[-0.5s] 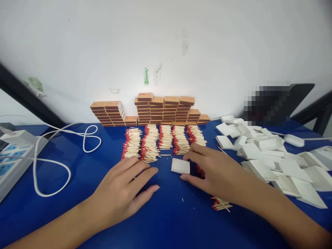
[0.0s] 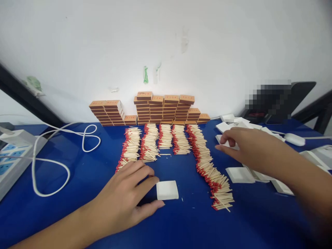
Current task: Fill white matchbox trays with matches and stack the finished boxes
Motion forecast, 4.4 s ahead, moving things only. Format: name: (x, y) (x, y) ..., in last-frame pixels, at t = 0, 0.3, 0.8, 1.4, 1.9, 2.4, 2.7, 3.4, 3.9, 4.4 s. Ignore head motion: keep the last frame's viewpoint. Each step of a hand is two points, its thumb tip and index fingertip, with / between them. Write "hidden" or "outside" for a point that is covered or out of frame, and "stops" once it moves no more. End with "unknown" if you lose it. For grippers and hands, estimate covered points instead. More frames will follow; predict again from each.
white matchbox tray: (167, 190) (166, 190) (166, 183) (164, 187) (164, 189) (163, 187) (162, 185) (159, 179) (160, 183) (160, 183)
red-tipped wooden match: (220, 148) (219, 148) (184, 161) (165, 162) (162, 158) (162, 156) (164, 160) (158, 183) (159, 188) (159, 188)
red-tipped wooden match: (165, 154) (165, 154) (165, 154) (165, 154) (165, 154) (164, 154) (165, 158) (159, 180) (159, 184) (159, 184)
left hand: (161, 198)/(160, 184) (159, 198)/(159, 183) (160, 191)/(158, 179) (160, 196)/(156, 182) (159, 199)/(154, 184) (158, 197)/(154, 182) (157, 195)/(153, 180) (156, 188)/(151, 176) stops
right hand: (216, 145)/(221, 148) (226, 148)/(230, 155) (189, 159)/(192, 163) (168, 160)/(171, 163) (166, 156)/(167, 155) (166, 155)/(167, 155) (168, 158)/(171, 160) (165, 173)/(169, 178) (168, 151)/(167, 149) (167, 152)/(169, 153)

